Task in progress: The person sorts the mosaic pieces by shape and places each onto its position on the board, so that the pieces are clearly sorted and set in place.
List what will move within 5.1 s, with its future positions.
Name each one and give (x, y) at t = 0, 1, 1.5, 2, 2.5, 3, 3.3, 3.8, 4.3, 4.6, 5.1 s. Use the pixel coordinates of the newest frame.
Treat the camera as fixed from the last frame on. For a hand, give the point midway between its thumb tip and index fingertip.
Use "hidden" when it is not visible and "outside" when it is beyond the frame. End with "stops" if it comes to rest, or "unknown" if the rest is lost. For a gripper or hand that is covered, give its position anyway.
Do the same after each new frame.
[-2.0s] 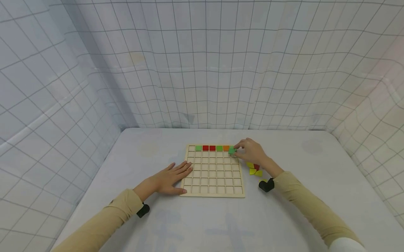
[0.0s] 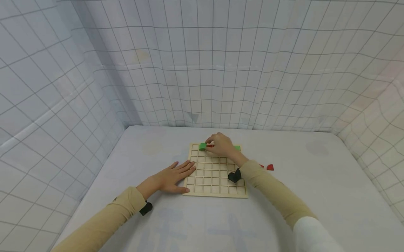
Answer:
dark green square tile: (203, 146) (196, 145) stops
right hand: (199, 146) (192, 146) (191, 146) (191, 146) (194, 145) (203, 144) (212, 142) (230, 143) (240, 148) (244, 152) (248, 162)

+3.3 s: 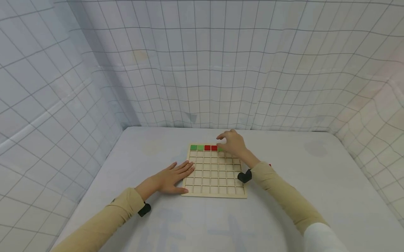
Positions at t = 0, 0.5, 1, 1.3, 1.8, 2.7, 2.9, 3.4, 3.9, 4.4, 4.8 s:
yellow quarter-circle tile: (252, 166) (252, 166) (252, 166) (252, 166) (252, 166) (252, 165) (251, 164) (251, 164) (249, 161) (245, 158) (241, 155)
right hand: (211, 142) (228, 144) (238, 148) (242, 153) (246, 162) (247, 165) (246, 165) (246, 166) (245, 163) (240, 158) (236, 156)

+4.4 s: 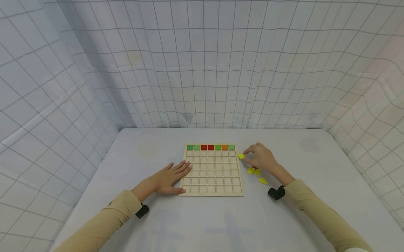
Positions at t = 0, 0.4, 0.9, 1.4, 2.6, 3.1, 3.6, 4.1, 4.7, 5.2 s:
yellow quarter-circle tile: (241, 157) (237, 154) (234, 153) stops
right hand: (237, 157) (233, 155) (230, 153) (228, 153) (231, 153) (239, 154) (248, 155) (254, 158) (257, 163) (254, 164)

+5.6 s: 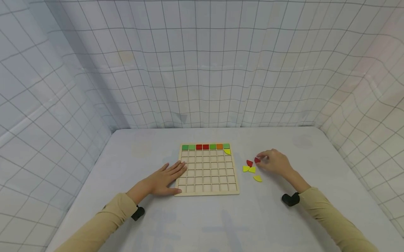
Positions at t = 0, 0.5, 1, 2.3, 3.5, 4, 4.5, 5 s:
red quarter-circle tile: (257, 160) (257, 160) (257, 159) (238, 153) (222, 150) stops
right hand: (251, 161) (253, 162) (253, 161) (233, 155) (217, 152) stops

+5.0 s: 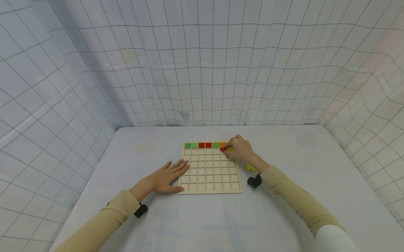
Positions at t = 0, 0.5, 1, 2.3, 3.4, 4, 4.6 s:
right hand: (218, 150) (219, 150) (221, 149) (245, 157) (243, 159) (246, 160) (243, 159)

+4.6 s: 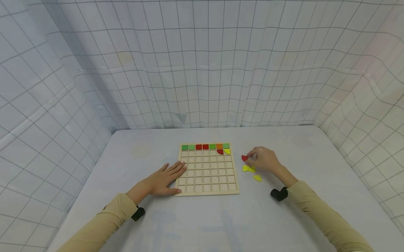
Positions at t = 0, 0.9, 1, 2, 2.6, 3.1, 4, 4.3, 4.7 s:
red quarter-circle tile: (244, 158) (233, 155) (230, 154) (216, 152) (213, 151) stops
right hand: (240, 160) (228, 157) (226, 156) (212, 153) (208, 152) (208, 152) (208, 152) (212, 151) (222, 151)

